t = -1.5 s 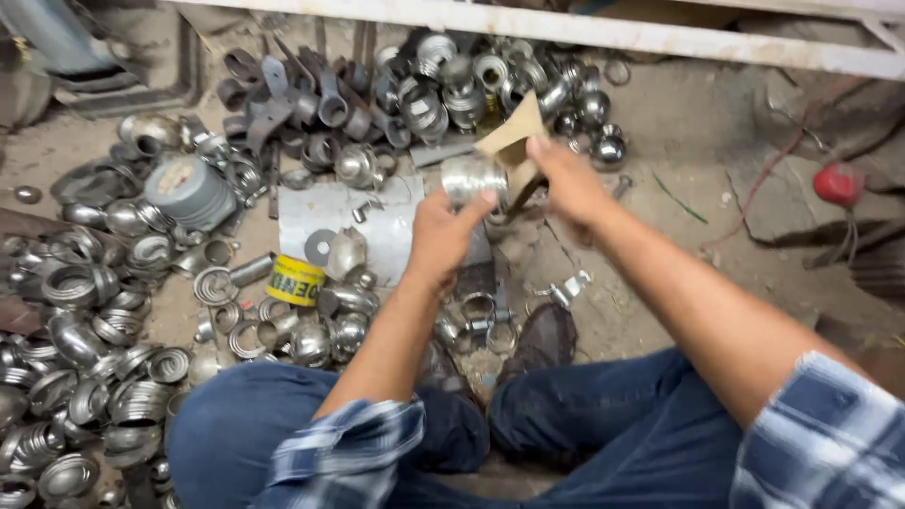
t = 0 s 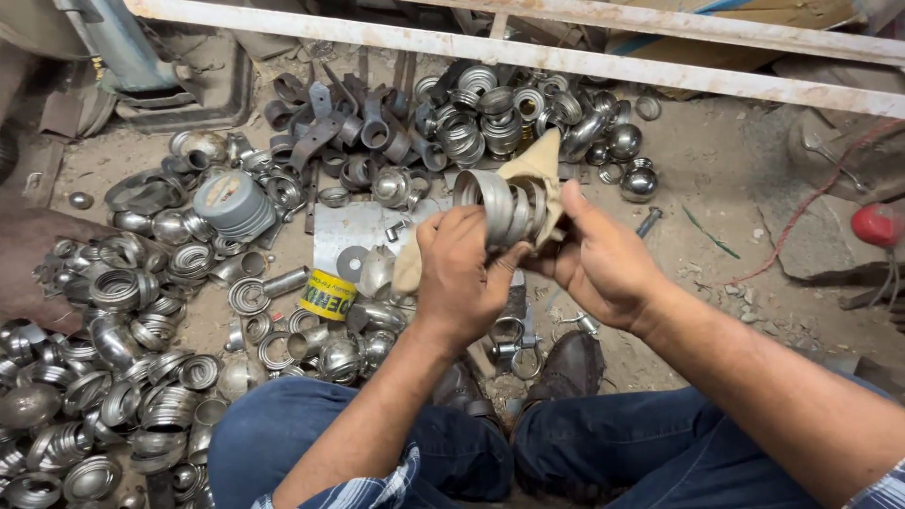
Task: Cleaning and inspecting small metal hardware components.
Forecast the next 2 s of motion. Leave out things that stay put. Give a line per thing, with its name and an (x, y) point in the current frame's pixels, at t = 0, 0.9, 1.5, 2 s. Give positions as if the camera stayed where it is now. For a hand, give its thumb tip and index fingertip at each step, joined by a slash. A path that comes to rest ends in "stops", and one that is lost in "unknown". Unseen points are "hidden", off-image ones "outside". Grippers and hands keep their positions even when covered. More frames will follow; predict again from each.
stack of shiny steel rings: (501, 211) (520, 222) (495, 220) (484, 217)
left hand: (526, 249)/(515, 230) (536, 262)/(530, 242) (519, 246)/(522, 226) (525, 238)/(514, 220)
right hand: (572, 188)/(522, 198) (578, 190)/(533, 212) (534, 241)/(541, 181) (548, 237)/(543, 188)

